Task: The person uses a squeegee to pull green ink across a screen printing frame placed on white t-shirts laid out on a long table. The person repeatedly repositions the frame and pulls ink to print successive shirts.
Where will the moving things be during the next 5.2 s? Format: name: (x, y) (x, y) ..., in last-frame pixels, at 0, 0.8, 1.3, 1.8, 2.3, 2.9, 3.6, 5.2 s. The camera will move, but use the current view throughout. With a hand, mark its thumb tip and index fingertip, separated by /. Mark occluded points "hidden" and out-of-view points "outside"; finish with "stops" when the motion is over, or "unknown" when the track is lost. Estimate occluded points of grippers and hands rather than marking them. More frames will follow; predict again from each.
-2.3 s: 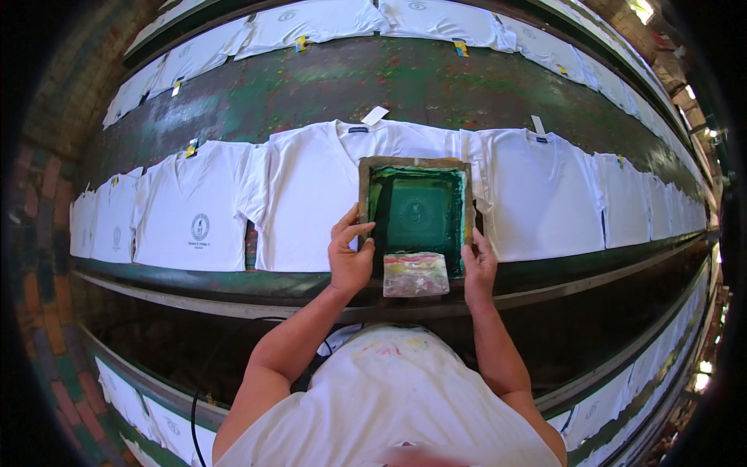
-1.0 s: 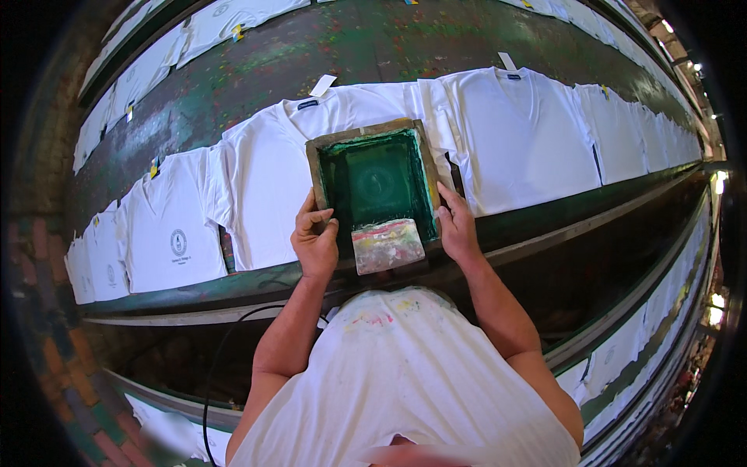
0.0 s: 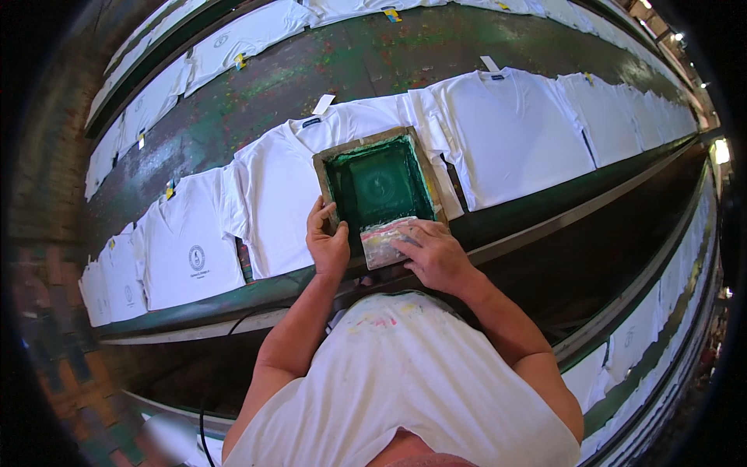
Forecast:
wooden screen printing frame with green mesh: (379, 194) (390, 195) (379, 197) (376, 198) (380, 194) (383, 196) (381, 195) (515, 163)
paint-stained squeegee: (390, 242) (391, 209) (377, 204) (370, 180) (391, 235) (382, 209) (376, 186) (529, 214)
left hand: (344, 223)/(332, 204) (336, 190)/(342, 154) (326, 200)/(335, 155) (322, 200)/(332, 155) (326, 196)/(337, 154) (327, 197)/(337, 153) (328, 197)/(337, 153) (482, 190)/(485, 172)
right hand: (411, 253)/(399, 236) (417, 203)/(402, 200) (401, 207)/(381, 199) (394, 172)/(375, 170) (412, 233)/(392, 228) (410, 209)/(385, 204) (404, 184)/(378, 181) (556, 185)/(553, 169)

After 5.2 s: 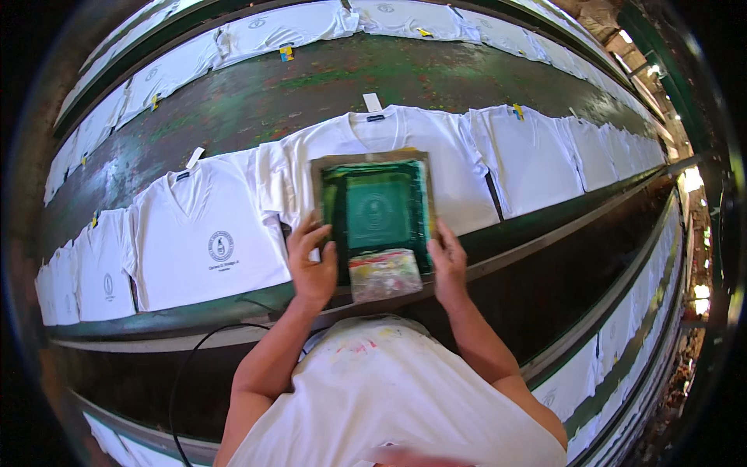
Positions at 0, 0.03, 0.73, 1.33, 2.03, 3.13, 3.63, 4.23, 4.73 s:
wooden screen printing frame with green mesh: (373, 216) (390, 211) (428, 191) (422, 197) (420, 196) (434, 196) (432, 195) (421, 195) (416, 197)
paint-stained squeegee: (385, 274) (399, 268) (444, 238) (438, 242) (436, 241) (467, 187) (449, 171) (444, 226) (430, 196)
left hand: (328, 246)/(327, 228) (344, 243)/(344, 224) (395, 221)/(398, 207) (390, 224)/(392, 214) (388, 223)/(389, 214) (388, 177)/(397, 154) (392, 172)/(398, 153) (372, 195)/(389, 150) (367, 193)/(385, 150)
right hand: (430, 241)/(435, 219) (443, 237)/(447, 218) (474, 211)/(474, 193) (474, 213)/(470, 196) (472, 213)/(468, 195) (471, 201)/(472, 187) (451, 186)/(453, 172) (461, 215)/(448, 213) (451, 201)/(434, 192)

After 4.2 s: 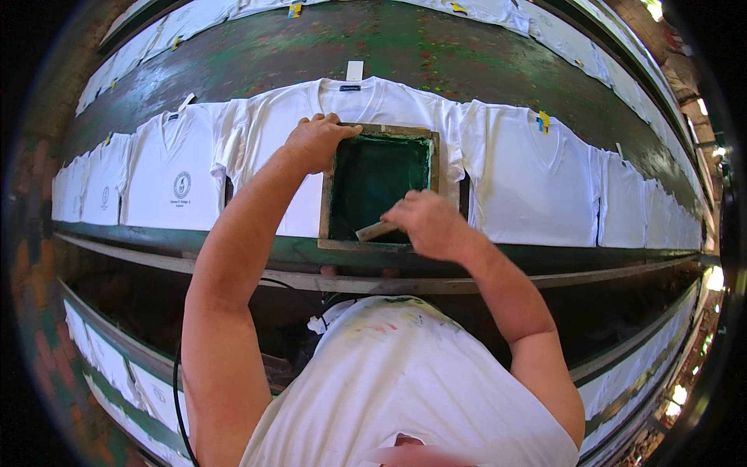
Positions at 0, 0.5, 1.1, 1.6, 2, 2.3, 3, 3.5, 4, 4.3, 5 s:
wooden screen printing frame with green mesh: (381, 187) (376, 187) (378, 187) (383, 186) (381, 183) (381, 183) (440, 181) (574, 214) (560, 206) (555, 207) (553, 210)
paint-stained squeegee: (381, 229) (378, 191) (384, 144) (378, 216) (378, 236) (382, 237) (445, 247) (573, 257) (564, 251) stops
left hand: (324, 173)/(359, 129) (321, 169)/(354, 129) (326, 172)/(358, 130) (328, 169)/(358, 127) (331, 177)/(330, 151) (333, 194)/(336, 170) (382, 201)/(391, 184) (547, 223)/(559, 212) (534, 221)/(542, 212) (531, 220)/(537, 212) (527, 222)/(532, 217)
right hand: (405, 223)/(390, 216) (401, 204)/(384, 188) (409, 152)/(389, 140) (400, 228)/(379, 212) (390, 258)/(377, 238) (416, 234)/(422, 210) (485, 219)/(490, 195) (596, 242)/(595, 231) (581, 232)/(582, 220) stops

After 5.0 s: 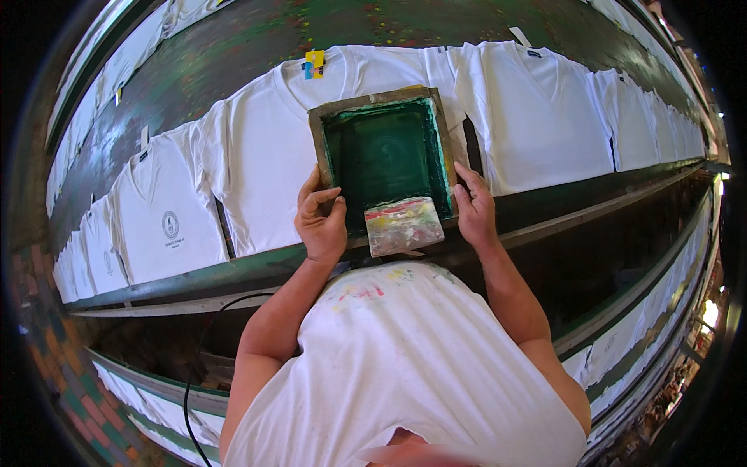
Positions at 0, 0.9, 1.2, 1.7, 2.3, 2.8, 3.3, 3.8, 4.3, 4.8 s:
paint-stained squeegee: (404, 226) (399, 224) (395, 213) (378, 121) (397, 219) (379, 128) (384, 171) (384, 177) (395, 224) (394, 227)
left hand: (339, 199)/(339, 193) (327, 196)/(331, 174) (330, 205)/(337, 180) (327, 206)/(335, 182) (317, 209)/(325, 183) (322, 206)/(329, 186) (328, 209)/(334, 183) (328, 209)/(333, 187) (333, 187)/(331, 165) (322, 197)/(333, 180)
right hand: (457, 186)/(455, 164) (428, 238)/(415, 221) (427, 214)/(409, 202) (410, 123)/(385, 111) (415, 220)/(397, 212) (411, 126)/(386, 119) (419, 158)/(395, 154) (419, 178)/(390, 170) (413, 244)/(400, 219) (439, 181)/(444, 155)

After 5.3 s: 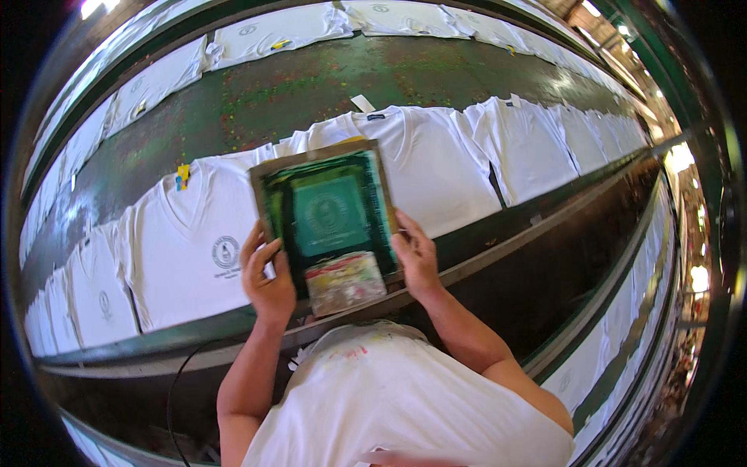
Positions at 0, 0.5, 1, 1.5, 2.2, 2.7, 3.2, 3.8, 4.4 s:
wooden screen printing frame with green mesh: (326, 221) (465, 193) (435, 194) (430, 197) (427, 197) (435, 195) (436, 195) (423, 198) (424, 199)
paint-stained squeegee: (345, 283) (478, 244) (453, 240) (449, 242) (444, 241) (454, 232) (446, 196) (451, 218) (427, 172)
left hand: (281, 256)/(279, 241) (433, 221)/(437, 203) (405, 224)/(407, 211) (400, 225)/(403, 216) (393, 224)/(395, 218) (384, 191)/(393, 151) (386, 174)/(398, 152) (374, 191)/(390, 152) (374, 187)/(392, 152)
right hand: (391, 237)/(394, 213) (511, 211)/(507, 198) (480, 208)/(478, 191) (479, 209)/(475, 193) (474, 209)/(471, 192) (474, 242)/(463, 227) (465, 189)/(451, 186) (466, 224)/(451, 217) (450, 174)/(433, 168)

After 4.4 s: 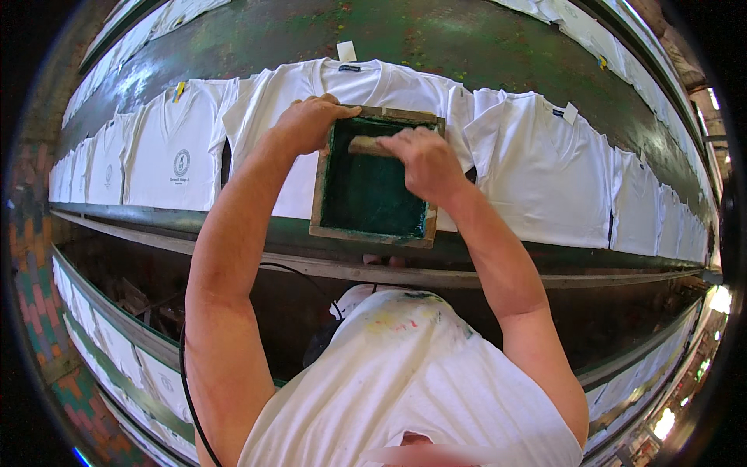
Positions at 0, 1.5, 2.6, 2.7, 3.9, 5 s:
wooden screen printing frame with green mesh: (378, 175) (382, 173) (567, 217) (573, 220) (570, 205) (586, 209)
paint-stained squeegee: (375, 146) (371, 226) (552, 266) (557, 268) (565, 248) (580, 248)
left hand: (324, 143)/(359, 111) (331, 168)/(328, 143) (517, 220)/(531, 204) (531, 226)/(545, 211) (538, 216)/(544, 208) (535, 186)/(554, 160)
right hand: (405, 159)/(385, 144) (383, 250)/(374, 224) (586, 250)/(588, 233) (594, 254)/(595, 239) (587, 232)/(590, 217) (588, 256)/(597, 238)

